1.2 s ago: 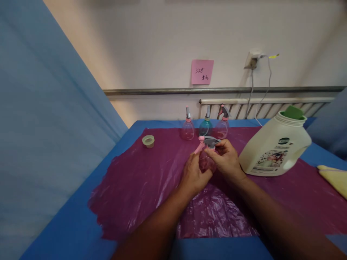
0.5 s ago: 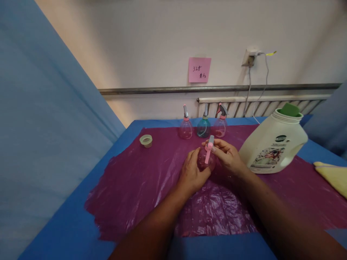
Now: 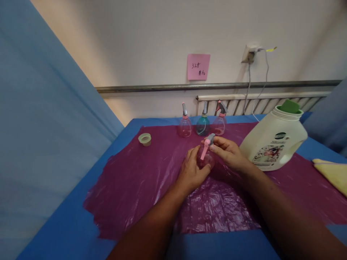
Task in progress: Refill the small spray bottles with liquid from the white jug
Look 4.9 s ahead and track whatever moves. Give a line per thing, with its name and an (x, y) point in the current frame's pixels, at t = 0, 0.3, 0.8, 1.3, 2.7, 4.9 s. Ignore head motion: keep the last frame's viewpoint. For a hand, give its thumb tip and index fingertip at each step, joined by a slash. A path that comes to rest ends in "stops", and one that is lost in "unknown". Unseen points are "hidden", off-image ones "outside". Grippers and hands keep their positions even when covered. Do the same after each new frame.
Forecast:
right hand: (209, 147)/(204, 144) (205, 149)/(209, 144) (201, 147)/(206, 142) (211, 144)/(205, 135) (209, 145)/(203, 140) (223, 157)/(220, 147)

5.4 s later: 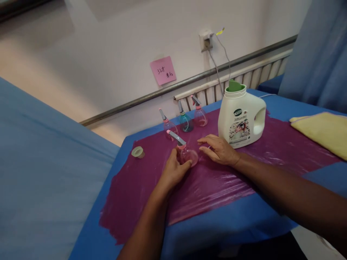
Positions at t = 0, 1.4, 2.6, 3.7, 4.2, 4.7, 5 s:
clear pink spray bottle: (188, 155) (153, 143) (151, 140) stops
clear pink spray bottle: (170, 128) (170, 128) (168, 127) (187, 151) (186, 153) (183, 155) (188, 153)
pink and grey spray head with tube: (163, 115) (163, 115) (162, 115) (179, 135) (174, 140) (172, 143) (173, 143)
left hand: (191, 161)/(186, 148) (157, 145)/(149, 141) (176, 130)/(163, 124) (195, 157)/(184, 144) (196, 157)/(184, 144) unknown
right hand: (200, 149)/(197, 144) (200, 152)/(196, 148) (197, 155)/(194, 150) (199, 150)/(197, 143) (188, 148)/(191, 140) (181, 147)/(184, 140) (180, 146)/(185, 140)

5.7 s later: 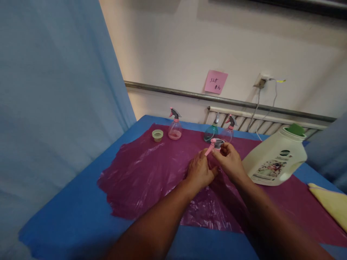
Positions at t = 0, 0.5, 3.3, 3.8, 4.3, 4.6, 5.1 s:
pink and grey spray head with tube: (216, 144) (218, 149) (153, 168) stops
white jug with green spout: (276, 159) (276, 159) (276, 159) (273, 158) (271, 157) (269, 155) (266, 156)
left hand: (217, 168)/(212, 149) (217, 168)/(212, 154) (213, 166)/(205, 147) stops
right hand: (212, 148)/(216, 146) (213, 149)/(217, 146) (280, 168)/(280, 162) unknown

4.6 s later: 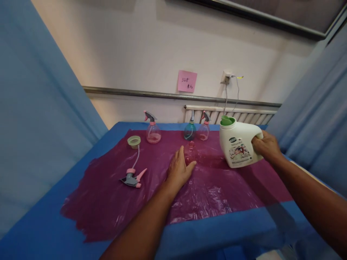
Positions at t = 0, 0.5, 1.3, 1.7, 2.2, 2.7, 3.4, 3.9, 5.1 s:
left hand: (193, 162)/(183, 147) (194, 163)/(184, 147) (195, 163)/(185, 147) (195, 163)/(185, 147) (196, 163)/(186, 147) (197, 162)/(187, 145) stops
right hand: (250, 138)/(249, 138) (243, 133)/(245, 135) (237, 132)/(244, 132) (237, 131)/(243, 130) (238, 128)/(244, 129) (243, 127)/(248, 127) (245, 125)/(250, 126) (246, 125)/(252, 125) (246, 123)/(253, 123)

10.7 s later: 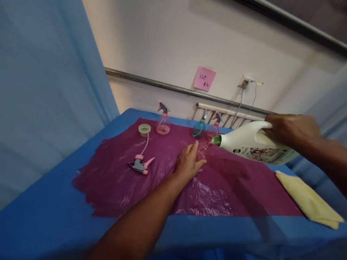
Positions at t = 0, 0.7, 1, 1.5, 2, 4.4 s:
white jug with green spout: (255, 143) (255, 143) (255, 143) (255, 143) (254, 147) (244, 161)
left hand: (204, 161)/(198, 142) (203, 161)/(199, 142) (204, 161)/(199, 141) (203, 161)/(199, 142) (204, 161)/(198, 142) (204, 167)/(194, 147)
right hand: (263, 128)/(271, 130) (263, 127)/(270, 130) (263, 128)/(271, 130) (263, 128)/(271, 129) (261, 131)/(267, 133) (144, 165)/(142, 166)

